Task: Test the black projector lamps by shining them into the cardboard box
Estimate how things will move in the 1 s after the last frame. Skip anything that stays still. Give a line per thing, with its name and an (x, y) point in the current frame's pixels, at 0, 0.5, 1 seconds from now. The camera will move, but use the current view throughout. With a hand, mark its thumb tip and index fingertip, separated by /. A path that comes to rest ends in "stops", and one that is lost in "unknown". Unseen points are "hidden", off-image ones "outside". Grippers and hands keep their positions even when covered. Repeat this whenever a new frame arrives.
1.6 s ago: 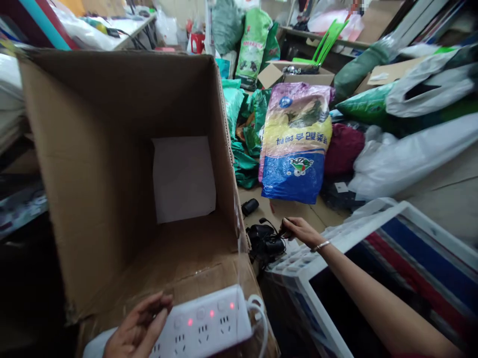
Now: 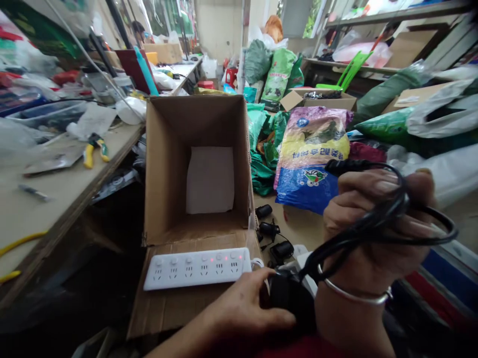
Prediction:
black projector lamp with cord: (291, 298) (276, 311) (191, 273)
left hand: (290, 323)/(284, 287) (256, 341)/(267, 287) (165, 298)/(172, 253)

